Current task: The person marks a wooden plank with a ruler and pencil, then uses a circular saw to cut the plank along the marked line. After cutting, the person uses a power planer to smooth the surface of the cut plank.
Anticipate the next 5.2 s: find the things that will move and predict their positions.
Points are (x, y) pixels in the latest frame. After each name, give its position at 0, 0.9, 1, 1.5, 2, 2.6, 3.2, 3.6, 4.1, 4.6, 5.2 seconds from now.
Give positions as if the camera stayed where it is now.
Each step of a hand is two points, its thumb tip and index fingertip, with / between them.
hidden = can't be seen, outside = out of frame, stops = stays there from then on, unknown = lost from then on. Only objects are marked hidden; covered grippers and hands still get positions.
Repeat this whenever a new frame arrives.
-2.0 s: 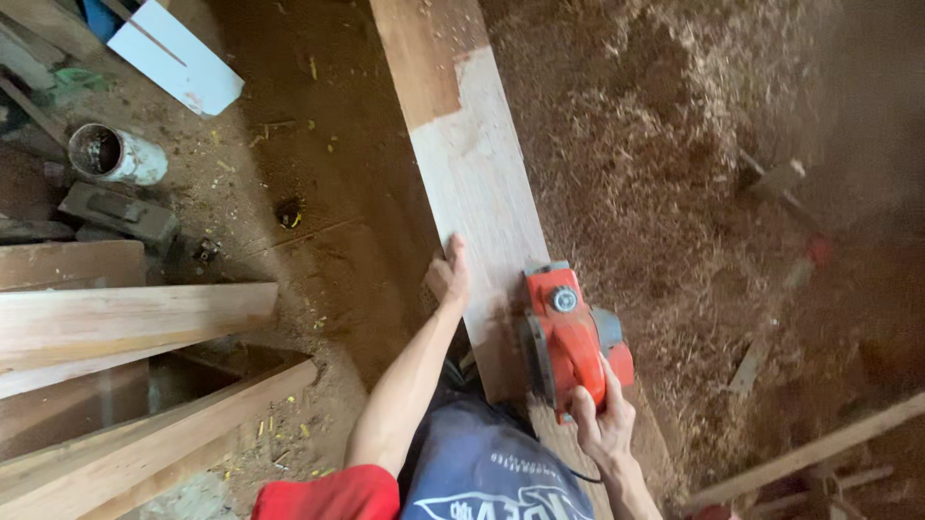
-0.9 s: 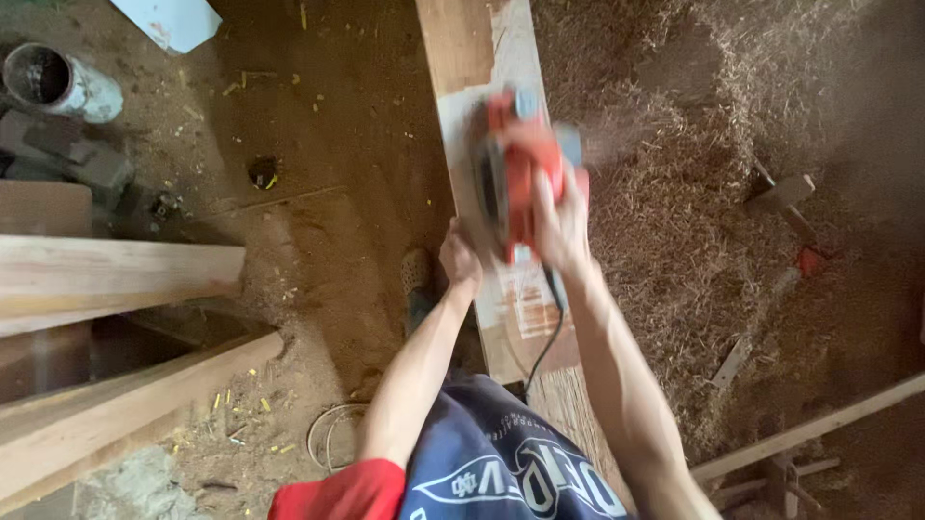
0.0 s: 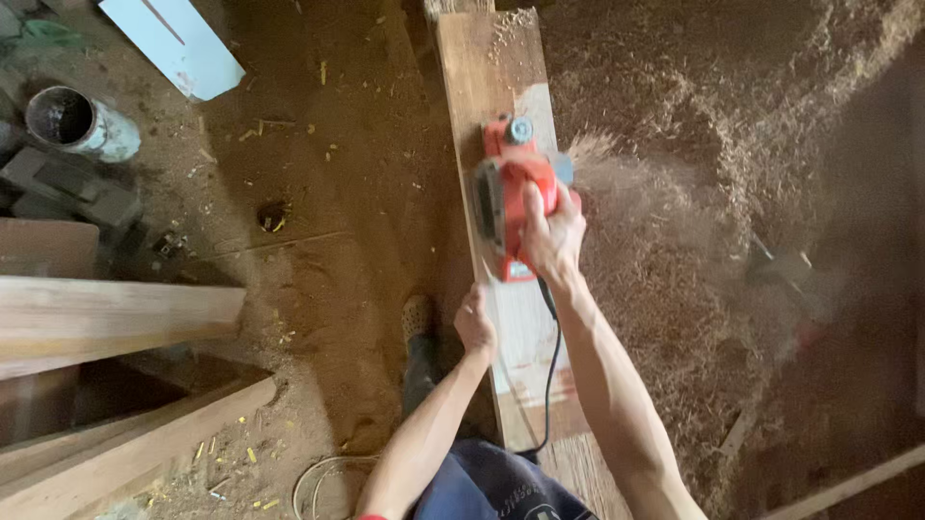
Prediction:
orange-red electric power planer: (517, 199) (522, 271) (532, 340) (524, 319) (490, 122) (504, 158) (522, 347) (518, 158) (578, 377) (543, 168) (593, 261)
left hand: (477, 287)/(483, 289) (457, 313)/(494, 319) (455, 330)/(495, 340) (467, 338)/(498, 350) (496, 336)/(490, 336) (449, 312)/(490, 323) (436, 290)/(487, 301) (458, 278)/(476, 289) (478, 226)/(468, 232) (485, 234)/(470, 236) (501, 224)/(458, 235)
right hand: (529, 185)/(539, 173) (550, 276)/(528, 249) (552, 361)/(537, 332) (533, 330)/(542, 309) (494, 98)/(509, 94) (513, 138)/(510, 128) (532, 374)/(542, 342) (520, 140)/(535, 120) (585, 415)/(600, 384) (543, 161)/(560, 141) (597, 279)/(613, 252)

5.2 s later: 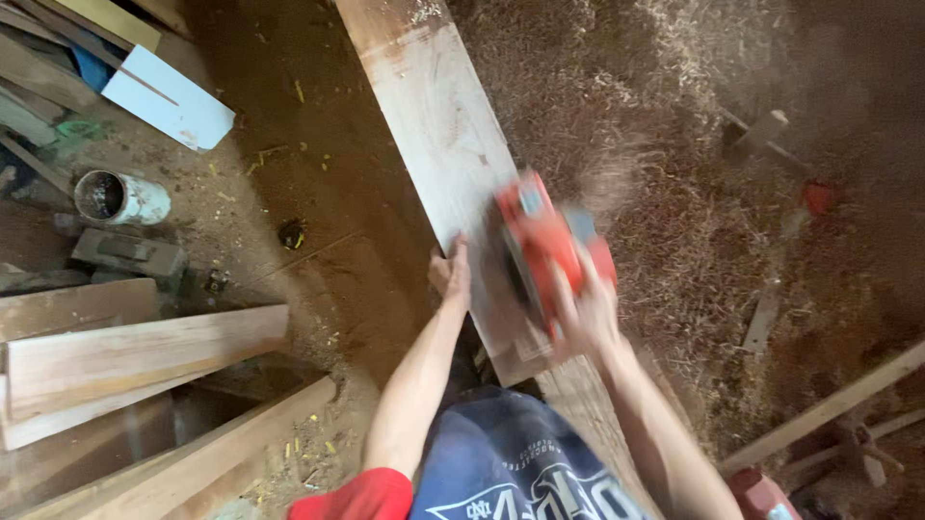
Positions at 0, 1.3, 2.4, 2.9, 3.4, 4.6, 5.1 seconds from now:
orange-red electric power planer: (549, 257) (421, 6) (523, 238) (390, 43) (489, 304) (387, 38) (399, 115)
left hand: (465, 230)/(433, 247) (465, 241)/(447, 244) (432, 228)/(440, 230) (431, 233)/(441, 234) (404, 255)/(451, 248) (483, 280)/(469, 271) (471, 272)/(476, 270)
right hand: (556, 275)/(570, 242) outside (536, 256)/(540, 228) (382, 13)/outside (499, 325)/(501, 292) outside/(390, 0) (400, 79)/(390, 80)

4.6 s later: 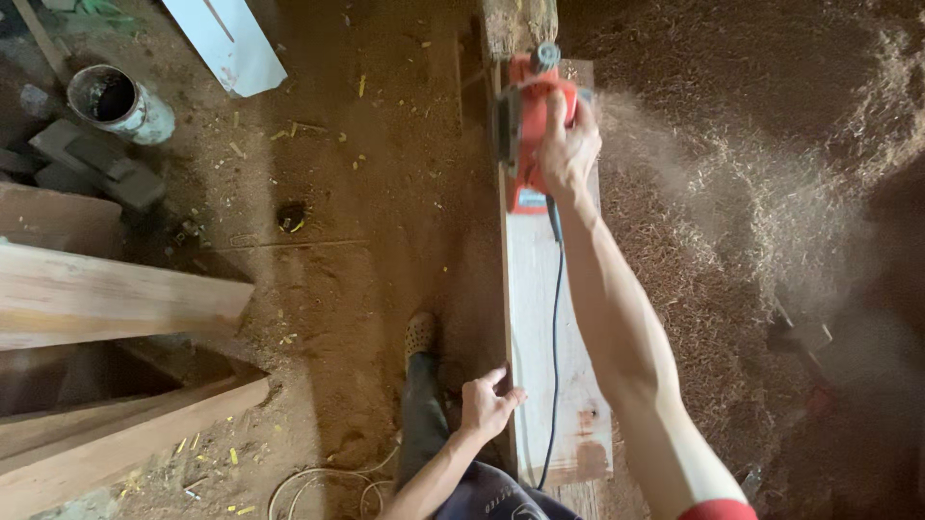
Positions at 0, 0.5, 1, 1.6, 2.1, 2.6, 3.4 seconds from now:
orange-red electric power planer: (539, 130) (532, 214) (541, 481) (515, 250) (585, 379) (598, 496) (583, 490)
left hand: (525, 389)/(506, 368) (509, 372)/(506, 363) (447, 339)/(499, 354) (473, 344)/(485, 347) (477, 350)/(482, 349) (503, 382)/(492, 377) (511, 386)/(500, 379)
right hand: (558, 97)/(555, 96) (557, 187)/(537, 177) outside/(559, 486) (530, 239)/(540, 225) (597, 382)/(581, 380) outside/(597, 509) (586, 517)/(587, 503)

